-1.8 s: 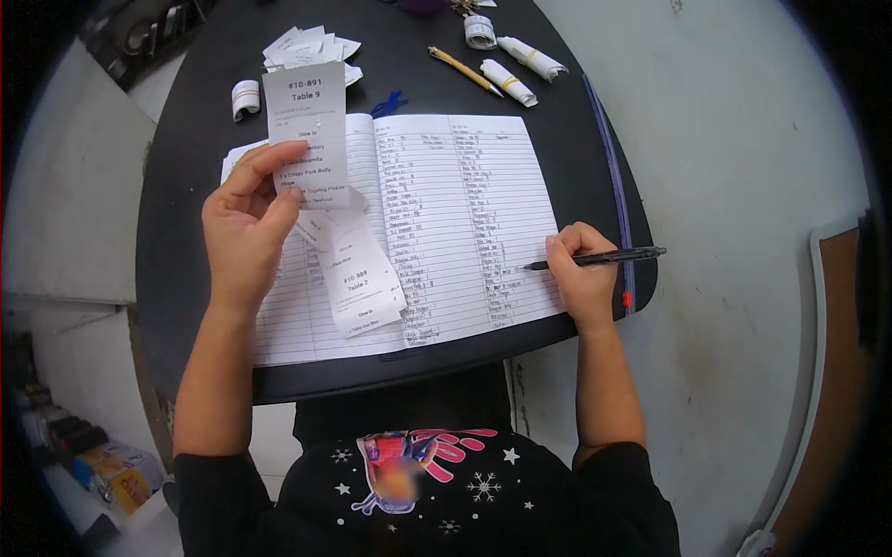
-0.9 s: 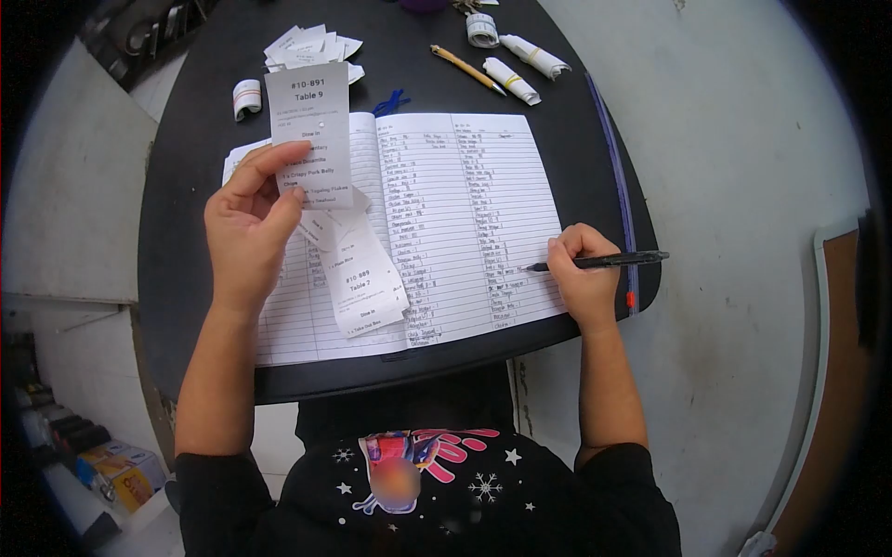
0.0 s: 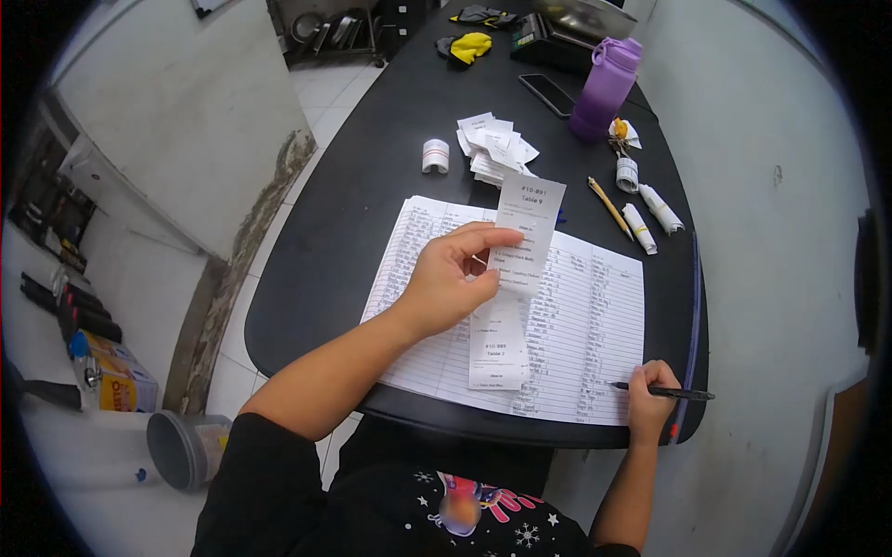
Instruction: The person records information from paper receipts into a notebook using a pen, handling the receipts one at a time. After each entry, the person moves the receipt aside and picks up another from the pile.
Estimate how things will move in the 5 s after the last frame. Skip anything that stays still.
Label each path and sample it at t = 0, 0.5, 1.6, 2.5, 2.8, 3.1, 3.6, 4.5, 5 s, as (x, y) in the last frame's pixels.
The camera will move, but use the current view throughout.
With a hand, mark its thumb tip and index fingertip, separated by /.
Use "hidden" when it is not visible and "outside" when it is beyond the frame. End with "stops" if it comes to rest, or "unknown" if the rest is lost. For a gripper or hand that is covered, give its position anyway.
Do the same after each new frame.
black pen: (663, 391) (663, 391) (657, 418) (653, 414) (656, 415) (660, 399) (657, 389) stops
right hand: (637, 370)/(645, 388) (636, 370)/(644, 388) (625, 395)/(631, 413) (622, 393)/(630, 412) (626, 393)/(633, 411) (628, 379)/(635, 397) (625, 369)/(631, 387) (623, 368)/(629, 386) (637, 363)/(635, 375)

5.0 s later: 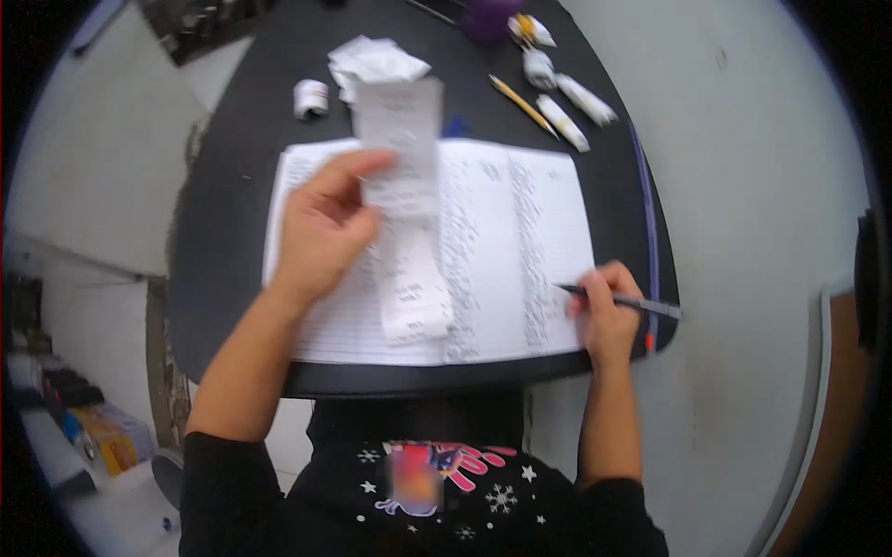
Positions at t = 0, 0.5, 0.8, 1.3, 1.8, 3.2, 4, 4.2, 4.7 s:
black pen: (620, 301) (620, 302) (621, 304) (620, 304) (620, 303) (629, 273) (616, 272) (614, 273) (623, 281)
right hand: (587, 274)/(588, 289) (591, 270)/(585, 273) (592, 271)/(584, 275) (591, 272)/(583, 276) (589, 272)/(582, 277) (585, 254)/(592, 271) (570, 255)/(577, 274) (569, 255)/(576, 274) (578, 261)/(584, 280)

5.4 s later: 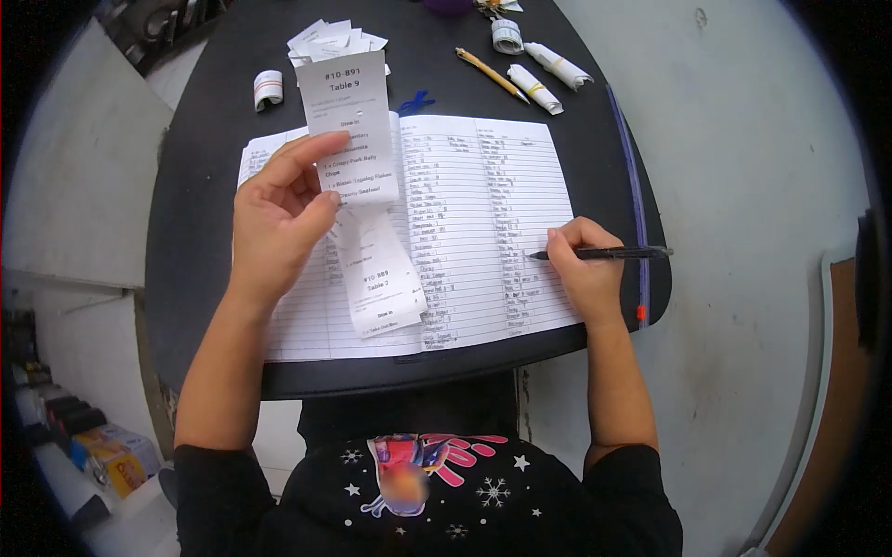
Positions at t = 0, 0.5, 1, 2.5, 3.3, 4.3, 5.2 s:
black pen: (601, 253) (605, 256) (600, 258) (528, 213) (489, 13) (428, 189) (410, 209)
Table 9 receipt with several items: (348, 130) (347, 128) (345, 127) (392, 130) (414, 16) (327, 39) (327, 39)
left hand: (333, 201)/(346, 144) (332, 201)/(344, 141) (332, 204)/(344, 144) (328, 207)/(351, 142) (259, 152)/(250, 105) (290, 207)/(295, 179) (335, 255)/(327, 201)
right hand: (553, 234)/(560, 254) (555, 238)/(563, 260) (551, 240)/(560, 259) (454, 189)/(464, 161) (434, 6)/outside (384, 200)/(399, 178) (380, 214)/(392, 191)

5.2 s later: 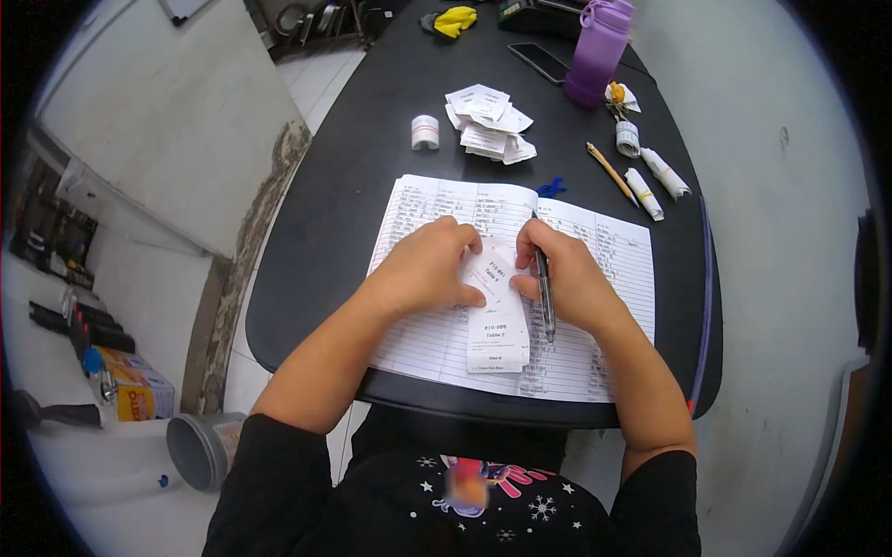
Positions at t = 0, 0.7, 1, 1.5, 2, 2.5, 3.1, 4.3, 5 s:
black pen: (544, 278) (706, 247) (686, 246) (683, 248) (683, 248) (681, 248) (683, 249) (699, 253) (672, 304)
left hand: (470, 297)/(474, 252) (468, 307)/(472, 264) (471, 308)/(481, 257) (477, 311)/(480, 263) (477, 305)/(478, 261) (476, 307)/(472, 270) (476, 303)/(483, 260) (477, 274)/(479, 271) (475, 266)/(471, 251)
right hand: (519, 276)/(534, 261) (692, 212)/(682, 232) (680, 216)/(665, 234) (676, 219)/(661, 236) (675, 220)/(660, 236) (674, 220)/(660, 236) (675, 220)/(661, 237) (694, 228)/(679, 244) (639, 288)/(652, 305)

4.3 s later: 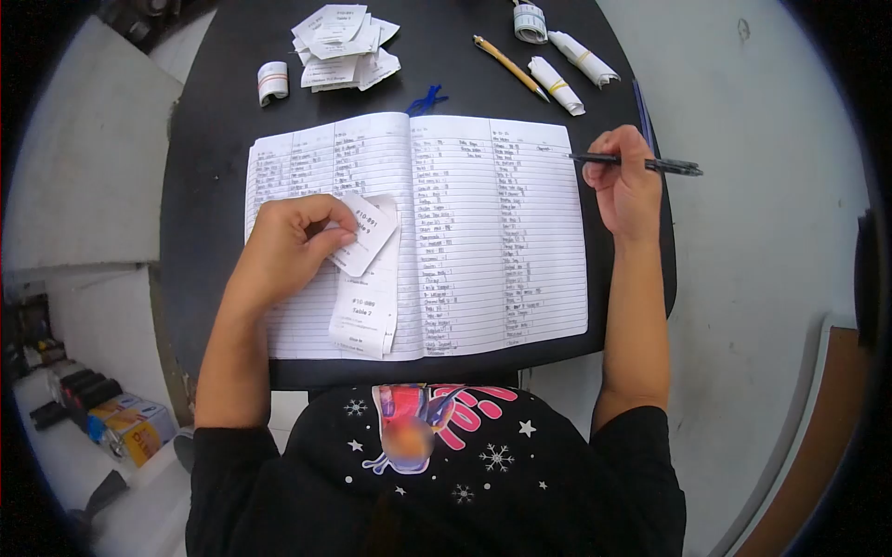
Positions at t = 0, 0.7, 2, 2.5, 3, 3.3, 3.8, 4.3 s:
black pen: (634, 163) (601, 226) (607, 238) (519, 190) (525, 184) (541, 172) (530, 184) (468, 211)
short Table 9 receipt: (360, 233) (365, 228) (352, 198) (360, 181) (358, 115) (334, 26) stops
left hand: (344, 239)/(345, 235) (338, 231)/(326, 219) (329, 196)/(325, 220) (325, 188)/(340, 215) (338, 127)/(320, 85) (309, 12)/(307, 13) (251, 89)/(274, 92) (352, 216)/(353, 197)
right hand: (624, 130)/(604, 151) (556, 208)/(575, 229) (568, 215)/(582, 239) (441, 185)/(449, 181) (448, 150)/(465, 150) (478, 133)/(489, 140) (471, 137)/(463, 147) (417, 214)/(420, 186)

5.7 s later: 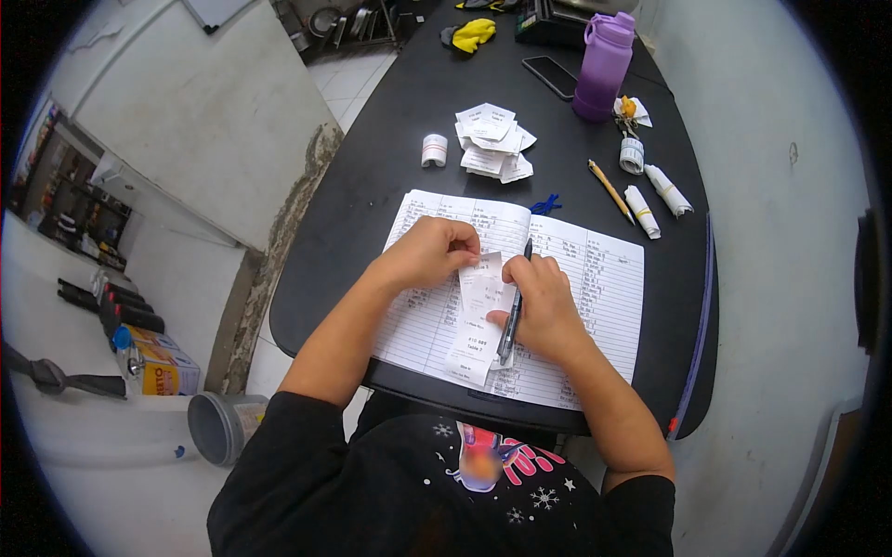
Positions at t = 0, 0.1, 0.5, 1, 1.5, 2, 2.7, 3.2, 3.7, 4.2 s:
black pen: (516, 302) (515, 304) (524, 298) (516, 300) (559, 281) (557, 311) (625, 273) (608, 280) stops
long Table 7 receipt: (478, 317) (477, 317) (468, 307) (468, 313) (465, 304) (490, 283) (571, 238) (555, 239) stops
left hand: (474, 261)/(472, 255) (471, 260)/(471, 254) (452, 232)/(450, 218) (476, 305)/(482, 256) (482, 286)/(486, 256) (481, 256)/(482, 244) (530, 284)/(527, 276) (524, 287)/(508, 299) (520, 279)/(518, 296) (517, 276)/(520, 282)
right hand: (500, 316)/(512, 285) (499, 313)/(513, 285) (509, 292)/(524, 279) (505, 293)/(516, 279) (533, 269)/(545, 263) (503, 297)/(527, 280) (586, 228)/(606, 235) (572, 236)/(589, 242) stops

